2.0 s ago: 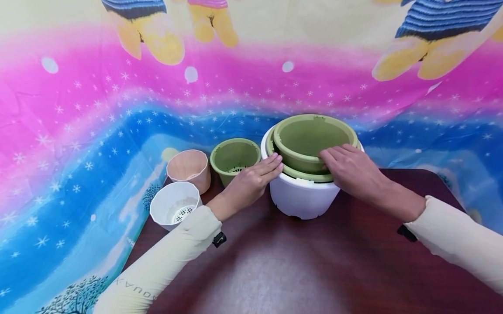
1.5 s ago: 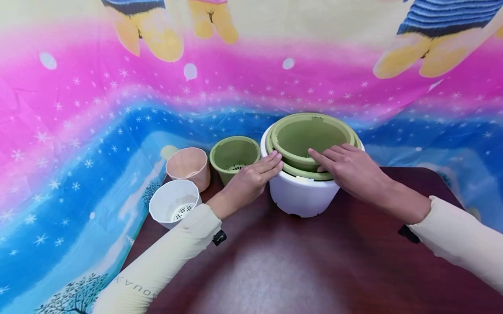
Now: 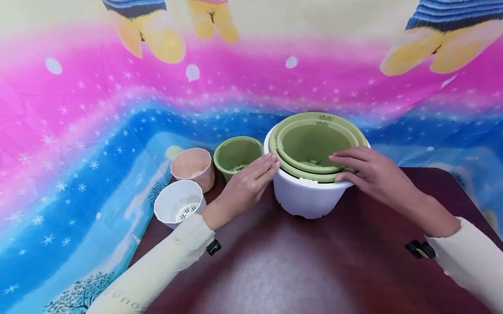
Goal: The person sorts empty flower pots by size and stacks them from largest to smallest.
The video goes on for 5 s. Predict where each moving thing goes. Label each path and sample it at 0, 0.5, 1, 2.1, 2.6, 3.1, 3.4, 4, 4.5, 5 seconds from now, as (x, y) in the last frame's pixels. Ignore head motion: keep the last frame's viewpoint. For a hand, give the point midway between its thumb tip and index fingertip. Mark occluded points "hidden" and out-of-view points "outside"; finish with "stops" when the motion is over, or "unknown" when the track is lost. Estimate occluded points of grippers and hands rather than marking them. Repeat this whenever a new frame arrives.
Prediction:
small green flower pot: (238, 159) (238, 159) (241, 161) (239, 148) (235, 130) (233, 114) (237, 104) (245, 89) (268, 83) (284, 85)
left hand: (275, 171) (244, 172) (239, 174) (231, 157) (223, 146) (218, 130) (221, 124) (226, 113) (250, 109) (264, 110)
right hand: (337, 173) (350, 177) (354, 174) (356, 170) stops

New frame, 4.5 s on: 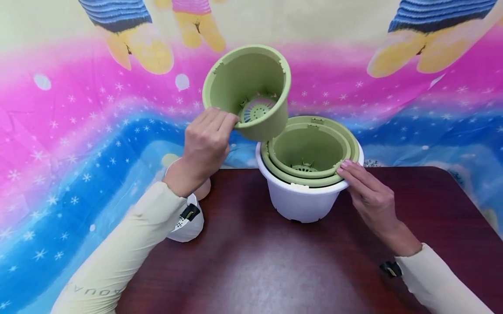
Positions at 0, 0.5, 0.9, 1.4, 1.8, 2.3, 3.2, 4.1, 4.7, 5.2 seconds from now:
small green flower pot: (248, 92) (263, 93) (273, 93) (295, 99) (301, 112) (306, 121) (306, 134) (309, 142) stops
left hand: (234, 118) (248, 118) (257, 118) (276, 122) (284, 130) (290, 135) (294, 144) (299, 149) (299, 154) (300, 155)

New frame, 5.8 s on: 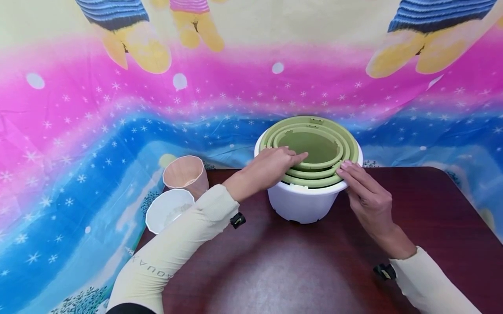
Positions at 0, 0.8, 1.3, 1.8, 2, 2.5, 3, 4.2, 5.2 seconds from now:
small white flower pot: (171, 211) (171, 211) (171, 211) (171, 211) (171, 211) (172, 215) (173, 215) (154, 200) (153, 180)
left hand: (300, 158) (297, 163) (296, 162) (235, 163) (204, 199) (185, 231) (182, 235) (156, 215) (159, 197)

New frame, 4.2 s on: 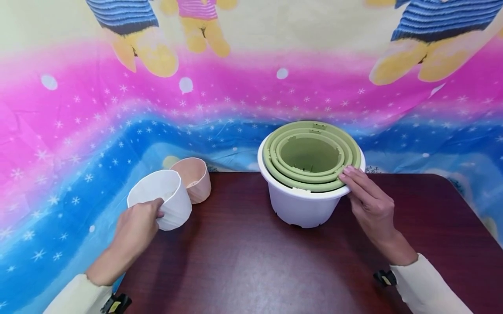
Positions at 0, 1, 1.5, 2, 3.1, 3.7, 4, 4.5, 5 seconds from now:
small white flower pot: (160, 200) (161, 180) (172, 167) (188, 155) (220, 139) (242, 131) (252, 128) (271, 124) (288, 120)
left hand: (160, 215) (163, 197) (169, 184) (185, 173) (221, 158) (246, 148) (256, 145) (269, 141) (287, 140)

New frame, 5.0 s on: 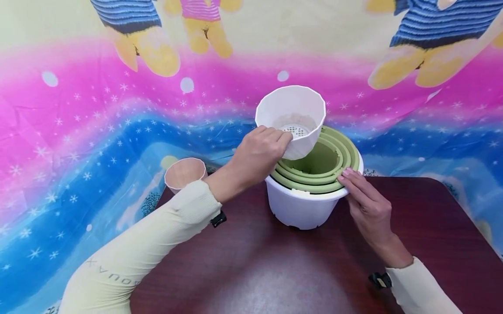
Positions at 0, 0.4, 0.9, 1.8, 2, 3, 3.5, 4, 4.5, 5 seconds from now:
small white flower pot: (291, 121) (302, 126) (306, 132) (312, 145) (311, 147) (308, 155) stops
left hand: (288, 141) (300, 146) (304, 149) (310, 159) (310, 159) (304, 169) (303, 172) (309, 172) (312, 166) (230, 136)

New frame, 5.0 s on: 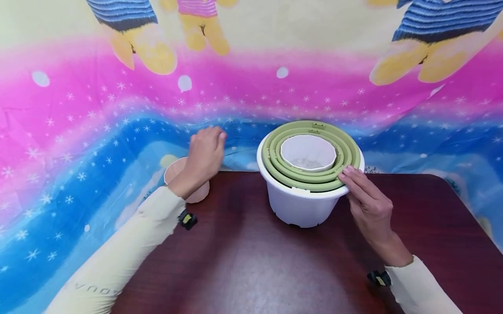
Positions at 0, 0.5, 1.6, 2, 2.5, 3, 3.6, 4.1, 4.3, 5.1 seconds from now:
small peach flower pot: (187, 181) (188, 179) (182, 174) (178, 168) (178, 156) (176, 145) (174, 128) (173, 119) (179, 115) (222, 106)
left hand: (229, 135) (190, 176) (176, 187) (173, 180) (173, 170) (172, 159) (169, 143) (169, 132) (176, 130) (219, 123)

